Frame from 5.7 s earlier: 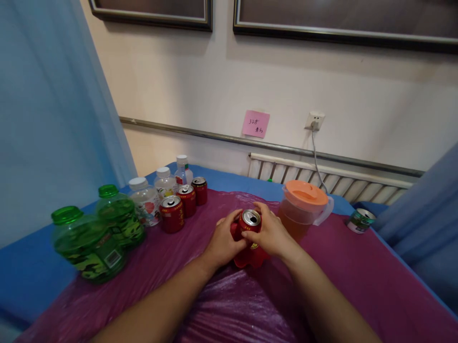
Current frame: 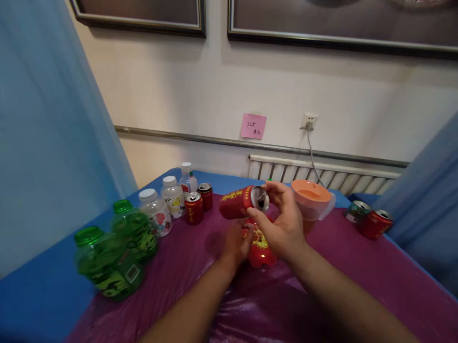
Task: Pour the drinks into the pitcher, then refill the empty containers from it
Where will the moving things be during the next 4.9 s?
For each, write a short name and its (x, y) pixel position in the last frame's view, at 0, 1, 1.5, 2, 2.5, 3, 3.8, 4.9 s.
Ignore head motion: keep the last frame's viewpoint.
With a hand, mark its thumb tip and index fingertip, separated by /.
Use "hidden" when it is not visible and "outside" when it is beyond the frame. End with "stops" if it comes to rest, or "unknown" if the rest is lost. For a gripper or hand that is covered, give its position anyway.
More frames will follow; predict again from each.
red drink can: (243, 202) (261, 222) (255, 221) (256, 221) (256, 221) (258, 224) (259, 223) (262, 227)
clear pitcher with orange lid: (310, 205) (310, 205) (310, 205) (310, 207) (310, 207) (319, 219) (319, 220) (314, 230)
left hand: (252, 225)/(252, 219) (264, 233)/(254, 211) (261, 230)/(251, 210) (261, 232)/(251, 212) (261, 233)/(251, 213) (264, 237)/(253, 216) (266, 241)/(255, 216) (269, 243)/(260, 221)
right hand: (249, 211)/(264, 186) (265, 223)/(269, 197) (343, 183)/(341, 187) (332, 189)/(324, 200) (330, 187)/(327, 200) (333, 184)/(335, 193) (334, 182)/(337, 189) (318, 188)/(325, 193)

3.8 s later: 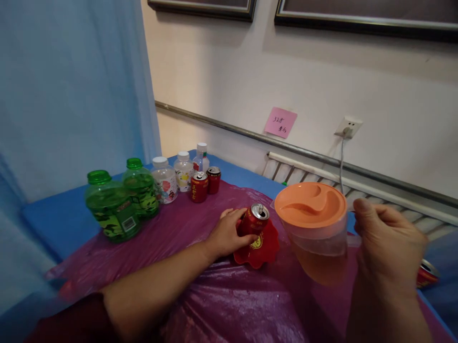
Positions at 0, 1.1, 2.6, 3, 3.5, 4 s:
clear pitcher with orange lid: (316, 233) (307, 244) stops
left hand: (256, 240)/(253, 212) (258, 244)/(257, 219) (259, 245)/(257, 223) stops
right hand: (357, 198)/(358, 209) (332, 201)/(341, 210) (329, 202)/(338, 212) stops

